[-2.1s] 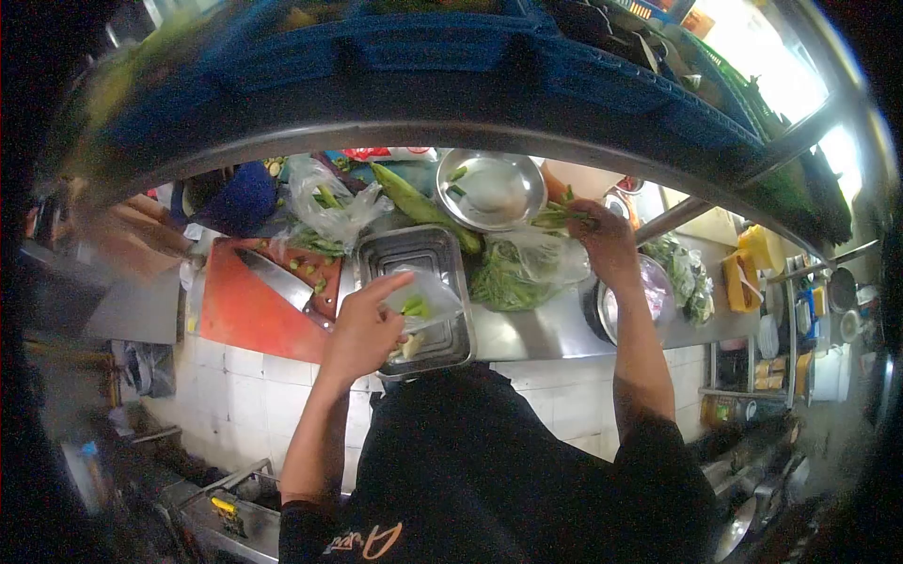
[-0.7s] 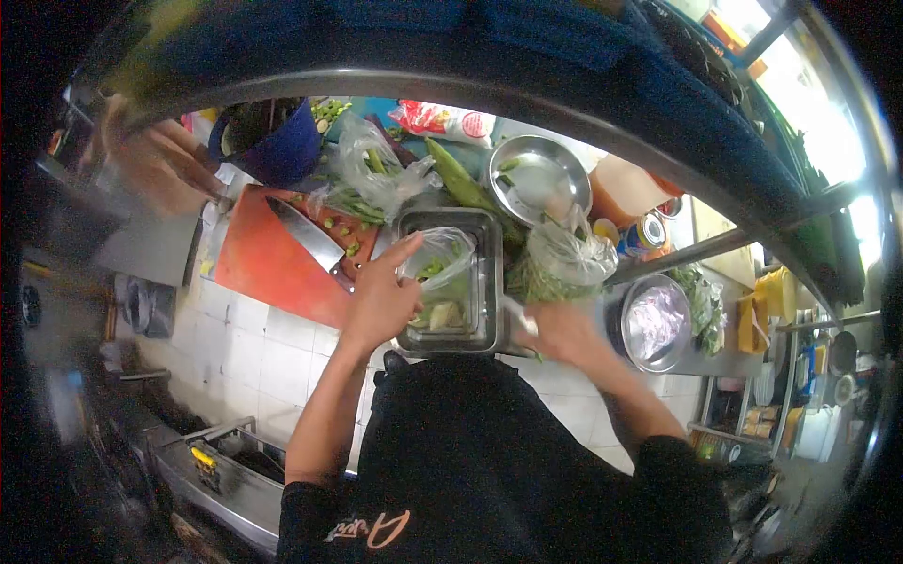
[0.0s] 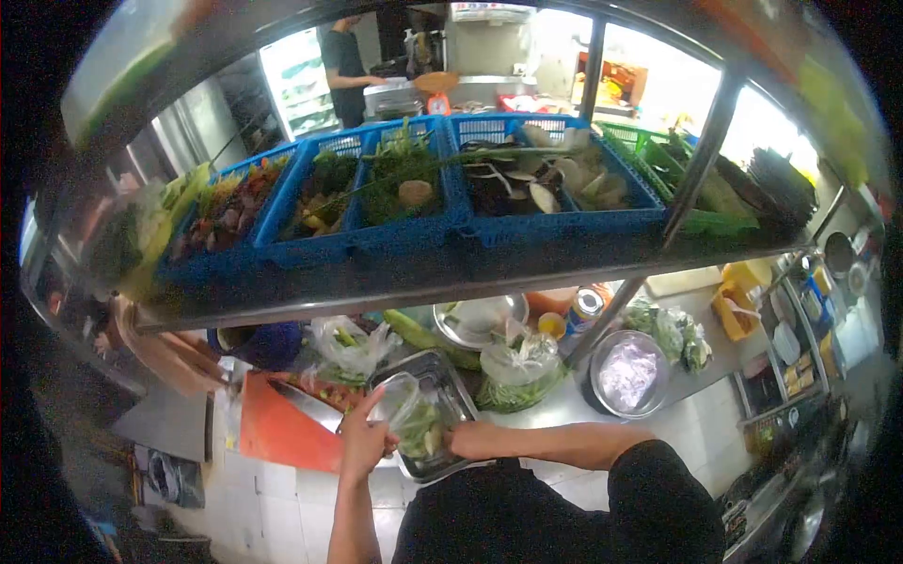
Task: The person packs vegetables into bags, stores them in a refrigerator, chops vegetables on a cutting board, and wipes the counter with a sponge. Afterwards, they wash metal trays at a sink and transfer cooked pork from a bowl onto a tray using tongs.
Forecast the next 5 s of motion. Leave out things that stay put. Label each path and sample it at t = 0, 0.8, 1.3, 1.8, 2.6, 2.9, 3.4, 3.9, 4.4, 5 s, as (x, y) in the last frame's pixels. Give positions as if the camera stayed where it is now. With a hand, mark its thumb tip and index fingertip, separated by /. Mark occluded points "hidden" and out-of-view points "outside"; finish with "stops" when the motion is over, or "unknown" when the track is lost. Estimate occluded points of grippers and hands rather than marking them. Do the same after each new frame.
small clear bag of cut green vegetables: (413, 420) (398, 400) (415, 414) (370, 384) (421, 418) (392, 407) (439, 422) (446, 459) (491, 509) (522, 439)
left hand: (384, 426)/(382, 390) (369, 417)/(339, 375) (406, 389)/(409, 377) (408, 402)/(403, 381) (417, 404)/(420, 403) (428, 404)/(409, 382) (445, 408)/(444, 398) (439, 421)/(447, 430) (486, 482)/(490, 484) (548, 454)/(548, 451)
right hand: (464, 449)/(465, 446) (413, 415)/(388, 384) (365, 391)/(338, 352) (374, 406)/(328, 364) (374, 407)/(358, 361) (375, 414)/(351, 372) (400, 385)/(384, 332) (465, 390)/(463, 381) (513, 471)/(511, 469) (563, 473)/(558, 470)

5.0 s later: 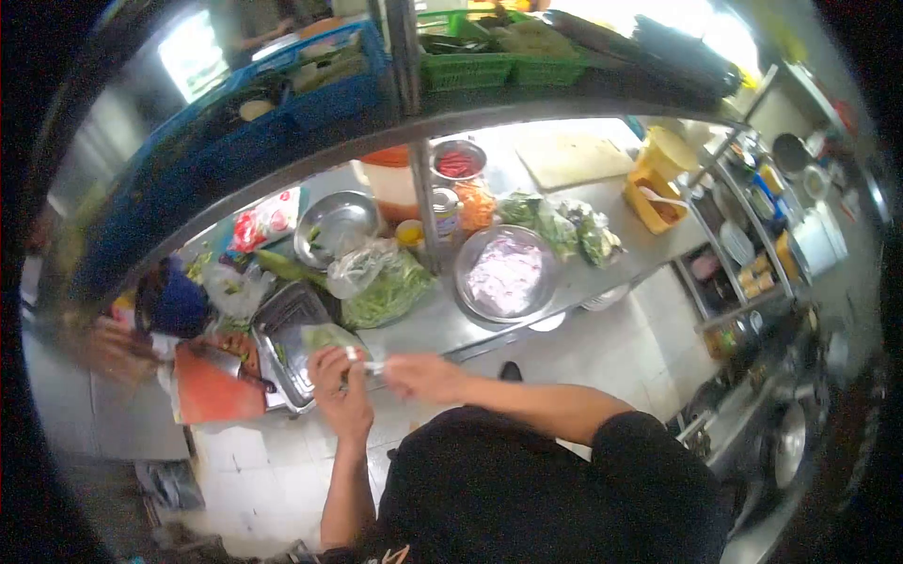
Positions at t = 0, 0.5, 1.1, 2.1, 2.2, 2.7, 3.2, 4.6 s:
small clear bag of cut green vegetables: (332, 348) (591, 306) (605, 244) (600, 251) (616, 243) (636, 274) (638, 309) outside
bunch of tied bags of green beans and eggplant: (538, 221) (538, 221) (538, 221) (569, 212) (574, 205) (604, 219) (639, 225) outside
tied clear bags of cut vegetables: (593, 235) (593, 235) (593, 235) (600, 225) (618, 217) (665, 279) (663, 287) outside
left hand: (358, 363)/(358, 360) (574, 325)/(577, 288) (612, 237)/(601, 193) (560, 198)/(548, 186) (566, 194)/(551, 183) (597, 226)/(586, 212) (644, 254)/(631, 228) outside/(301, 561)
right hand: (392, 385)/(393, 384) (593, 297)/(581, 272) (614, 241)/(602, 230) (606, 209)/(592, 204) (625, 198)/(611, 193) (662, 265)/(642, 258) (650, 183)/(632, 159) (280, 514)/(281, 514)

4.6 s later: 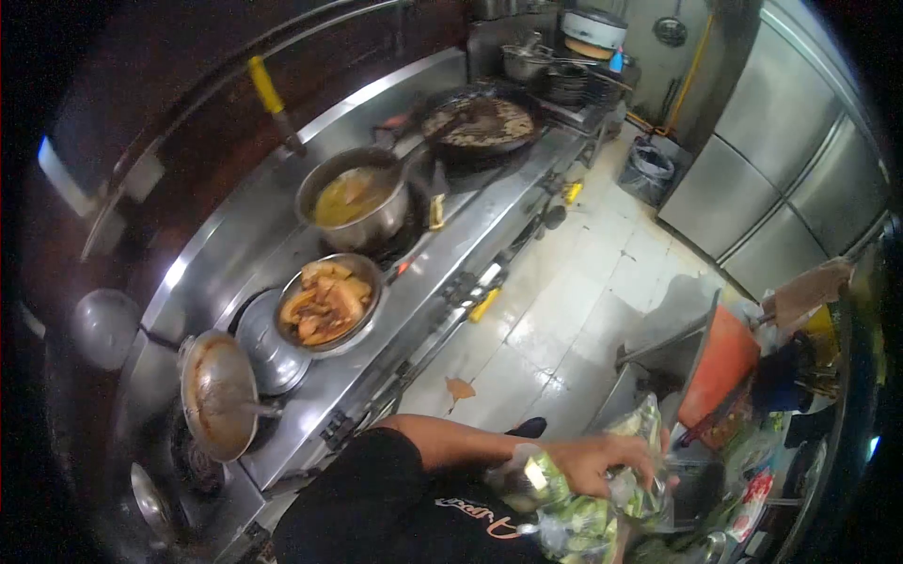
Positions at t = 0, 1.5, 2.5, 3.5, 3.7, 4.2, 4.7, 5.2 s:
small clear bag of cut green vegetables: (539, 482) (756, 181) (818, 213) (865, 289) (871, 302) (878, 333) (881, 337) hidden
bunch of tied bags of green beans and eggplant: (638, 465) (769, 195) (826, 238) (860, 318) (858, 337) (880, 353) hidden hidden
tied clear bags of cut vegetables: (578, 529) (781, 181) (833, 220) (874, 294) (879, 307) hidden hidden hidden
left hand: (612, 499)/(647, 483) (762, 190)/(768, 189) (824, 232)/(828, 238) (866, 302)/(868, 307) (871, 318)/(874, 321) (879, 347)/(879, 351) unknown
right hand: (667, 470)/(655, 433) (776, 200)/(763, 203) (830, 245)/(826, 248) (851, 326)/(849, 328) (837, 351)/(836, 356) (857, 380)/(856, 385) unknown

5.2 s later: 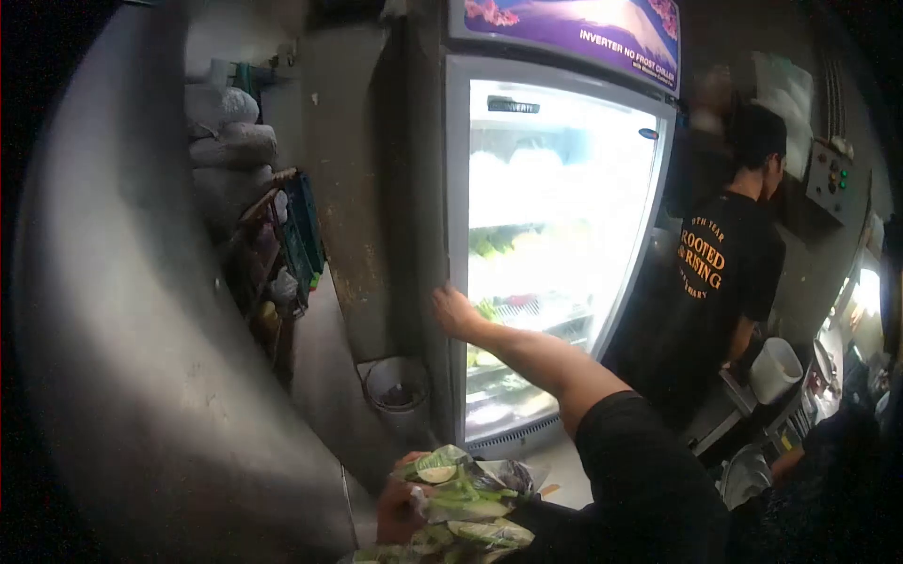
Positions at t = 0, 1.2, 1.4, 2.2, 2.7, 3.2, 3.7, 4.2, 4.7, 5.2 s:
small clear bag of cut green vegetables: (416, 550) (460, 389) (484, 359) hidden hidden hidden hidden hidden hidden hidden
bunch of tied bags of green beans and eggplant: (463, 488) (517, 376) (540, 348) (550, 303) (530, 301) (537, 304) (534, 281) (513, 275) (509, 143) (468, 150)
tied clear bags of cut vegetables: (487, 539) (515, 390) (536, 357) (512, 293) (542, 280) (556, 294) (566, 227) (496, 136) hidden hidden
glass refrigerator door: (553, 257) (704, 302) (693, 286) (649, 191) stops
left hand: (429, 499)/(411, 453) (496, 379)/(500, 368) (519, 351)/(523, 342) (538, 316)/(547, 311) (524, 308)/(529, 303) (526, 308)/(531, 303) (517, 285)/(522, 283) (481, 288)/(483, 282) (458, 151)/(455, 145) (426, 136)/(418, 136)
right hand: (438, 315)/(438, 307) (589, 485)/(593, 486) (601, 442)/(608, 445) (521, 309)/(509, 284) (557, 305)/(560, 286) (555, 327)/(559, 299) (589, 241)/(578, 236) (538, 190)/(527, 170) (516, 234)/(525, 194) (549, 310)/(541, 299)

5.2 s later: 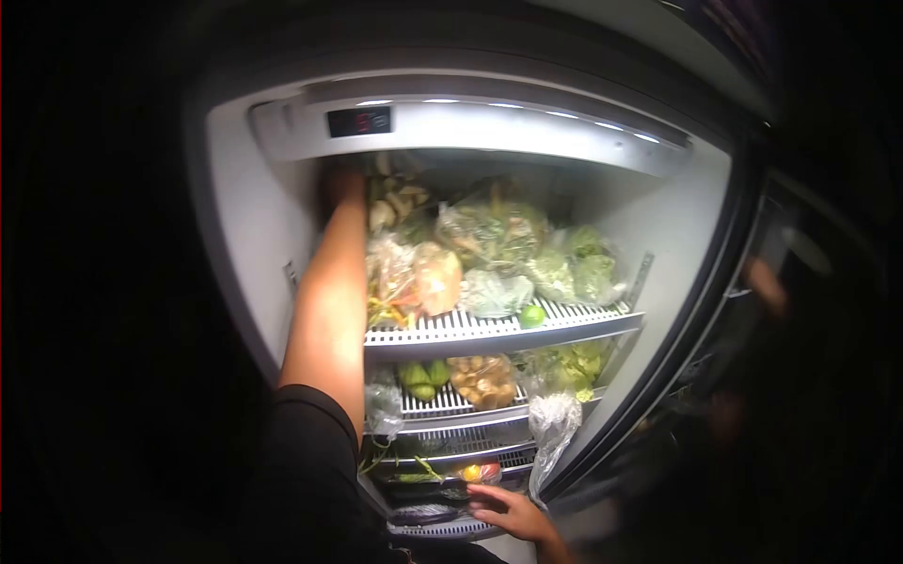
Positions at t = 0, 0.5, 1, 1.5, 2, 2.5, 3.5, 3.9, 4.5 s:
bunch of tied bags of green beans and eggplant: (395, 200) (436, 229) (459, 231) (459, 231) (459, 231) (414, 230) (374, 246) hidden hidden
glass refrigerator door: (755, 388) (755, 388) (755, 388) (755, 388) (755, 388) (755, 388) outside outside (556, 559)
large clear bag of green stalks and herbs: (491, 230) (491, 230) (510, 223) (546, 207) (536, 205) (536, 205) (536, 205) hidden hidden
left hand: (354, 167)/(347, 166) (403, 189)/(387, 172) (517, 244)/(480, 195) (559, 183)/(541, 188) (454, 206)/(459, 195) (408, 195)/(402, 187) (428, 555)/(447, 536) outside outside
right hand: (479, 514)/(475, 486) (524, 546)/(526, 540) (521, 543)/(520, 538) (520, 555)/(520, 551) outside outside outside outside unknown

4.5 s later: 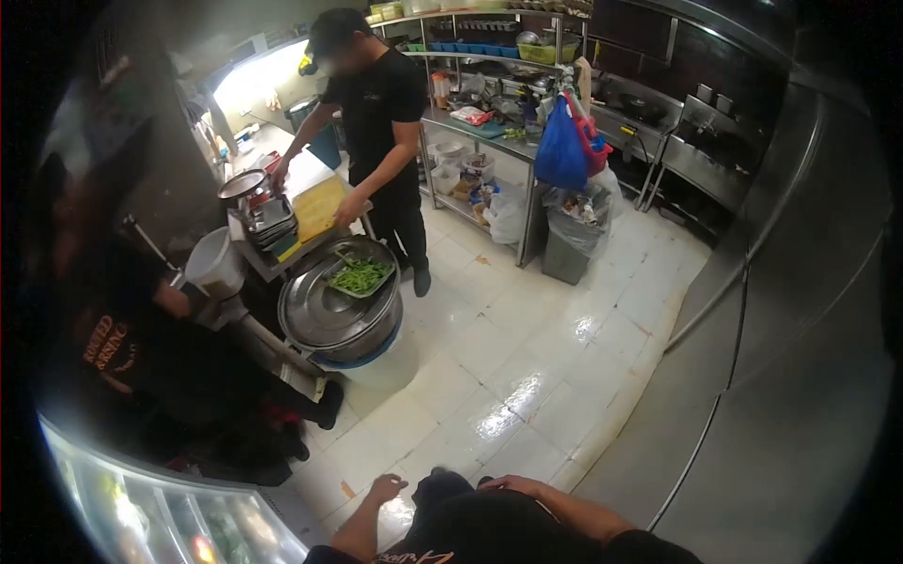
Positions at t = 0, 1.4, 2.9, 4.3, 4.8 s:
rectangular steel tray: hidden hidden (535, 86) (512, 81) (502, 73)
left hand: (408, 484)/(400, 481) (528, 290)/(516, 294) (629, 167)/(623, 169) (519, 84)/(515, 83) (521, 83)/(518, 80)
right hand: (492, 496)/(484, 494) (600, 293)/(601, 300) (666, 179)/(665, 181) (564, 111)/(565, 114) (508, 75)/(503, 80)

